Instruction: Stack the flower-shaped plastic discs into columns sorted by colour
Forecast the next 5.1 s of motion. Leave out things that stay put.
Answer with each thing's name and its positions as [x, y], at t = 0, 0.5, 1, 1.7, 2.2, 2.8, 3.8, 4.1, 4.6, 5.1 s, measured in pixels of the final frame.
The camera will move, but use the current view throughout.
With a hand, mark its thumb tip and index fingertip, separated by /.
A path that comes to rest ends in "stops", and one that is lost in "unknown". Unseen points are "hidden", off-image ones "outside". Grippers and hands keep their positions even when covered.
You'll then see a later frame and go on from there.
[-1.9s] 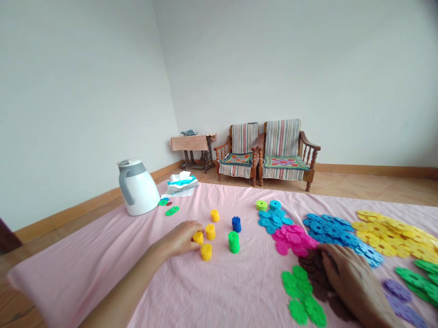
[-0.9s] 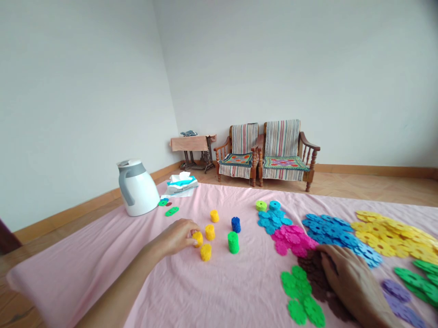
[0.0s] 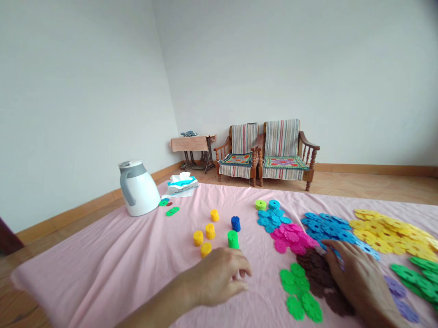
green flower-shaped disc: [286, 276] [286, 276] [286, 276] [286, 276] [286, 276] [285, 274] [233, 232] stops
left hand: [248, 289]/[254, 285] [202, 246]/[217, 242] [205, 254]/[213, 251] [207, 252]/[213, 253] [268, 293]/[275, 282] [290, 290]/[287, 274] [231, 238]/[235, 230] [230, 239]/[234, 232] [231, 239]/[235, 232] [290, 293]/[291, 281]

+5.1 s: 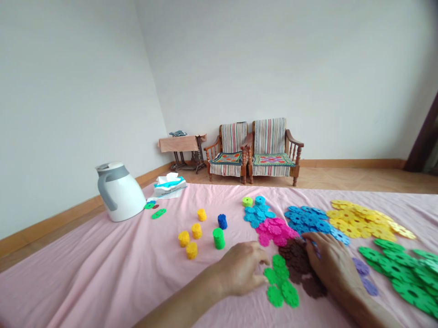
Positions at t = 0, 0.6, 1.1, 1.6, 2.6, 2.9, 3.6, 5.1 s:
green flower-shaped disc: [270, 275] [260, 263] [218, 229] [218, 231] [218, 232] [218, 232] hidden hidden
green flower-shaped disc: [275, 296] [275, 296] [275, 296] [275, 296] [276, 300] [273, 297] [218, 230] [217, 231]
green flower-shaped disc: hidden [279, 262] [279, 262] [279, 262] [279, 262] [279, 262] [279, 262] [269, 267]
left hand: [270, 284]/[272, 273] [260, 272]/[262, 262] [214, 235]/[220, 228] [215, 237]/[221, 231] [282, 321]/[277, 302] [274, 310]/[275, 298] [217, 237]/[221, 230] [268, 279]/[273, 272]

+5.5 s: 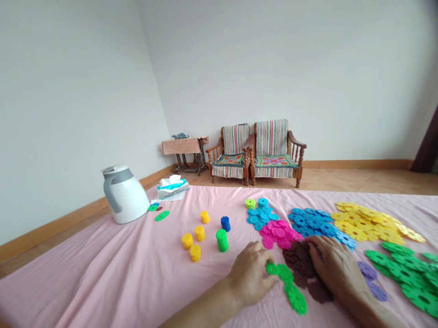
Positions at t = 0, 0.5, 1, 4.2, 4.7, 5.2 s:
green flower-shaped disc: [272, 269] [244, 240] [221, 230] [219, 233] stops
left hand: [279, 281]/[276, 272] [243, 247]/[245, 239] [220, 236]/[224, 228] [215, 245]/[218, 233] [215, 246]/[217, 233] unknown
right hand: [311, 245]/[304, 243] [311, 245]/[305, 243] [311, 245]/[303, 243] [227, 239]/[222, 236] [227, 243]/[223, 230] [236, 238]/[231, 229]

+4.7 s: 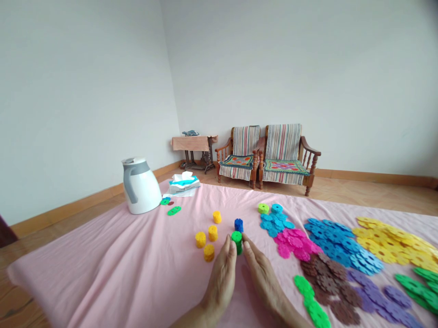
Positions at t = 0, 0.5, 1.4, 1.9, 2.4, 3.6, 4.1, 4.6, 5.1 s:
green flower-shaped disc: [237, 235] [237, 235] [255, 244] [249, 233] [244, 224] [237, 234] stops
right hand: [246, 246]/[239, 232] [255, 242]/[247, 232] [330, 246]/[322, 243] [326, 248]/[319, 243] [324, 249]/[317, 244] stops

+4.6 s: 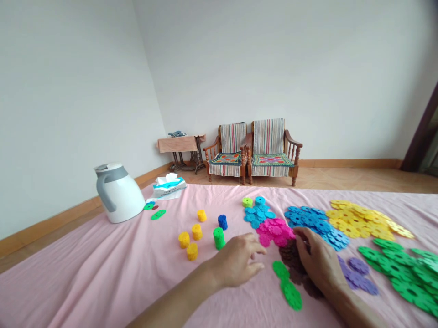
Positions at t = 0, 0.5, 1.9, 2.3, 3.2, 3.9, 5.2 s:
green flower-shaped disc: [279, 268] [279, 266] [219, 229] [219, 229] [219, 230] [219, 230] hidden
green flower-shaped disc: hidden hidden [287, 286] [287, 286] [288, 285] [259, 273] [219, 230]
green flower-shaped disc: hidden hidden [292, 294] [292, 294] [292, 296] [272, 282] [272, 282]
green flower-shaped disc: [295, 301] [295, 301] [295, 301] [295, 301] [297, 304] [286, 291] [286, 291]
left hand: [262, 267]/[270, 258] [283, 280]/[284, 266] [215, 235]/[221, 228] [215, 236]/[221, 229] [304, 317]/[316, 302] [267, 291]/[268, 274] [216, 235]/[222, 229]

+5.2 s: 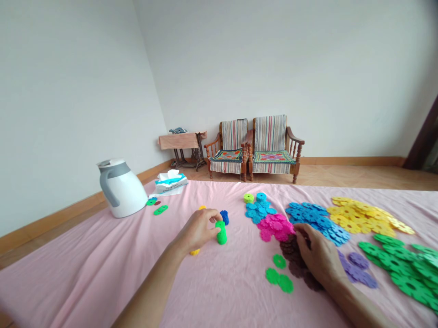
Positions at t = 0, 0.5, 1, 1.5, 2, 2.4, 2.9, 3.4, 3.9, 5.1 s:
green flower-shaped disc: [272, 275] [272, 275] [272, 275] [271, 277] [261, 284] [263, 284] [264, 285] [221, 224] stops
left hand: [217, 230]/[224, 224] [218, 230]/[223, 224] [264, 271]/[268, 260] [282, 294]/[279, 279] [254, 281]/[257, 270] [261, 297]/[266, 285] [262, 299]/[268, 286] [219, 230]/[224, 221] [217, 232]/[223, 224] [211, 210]/[213, 200]

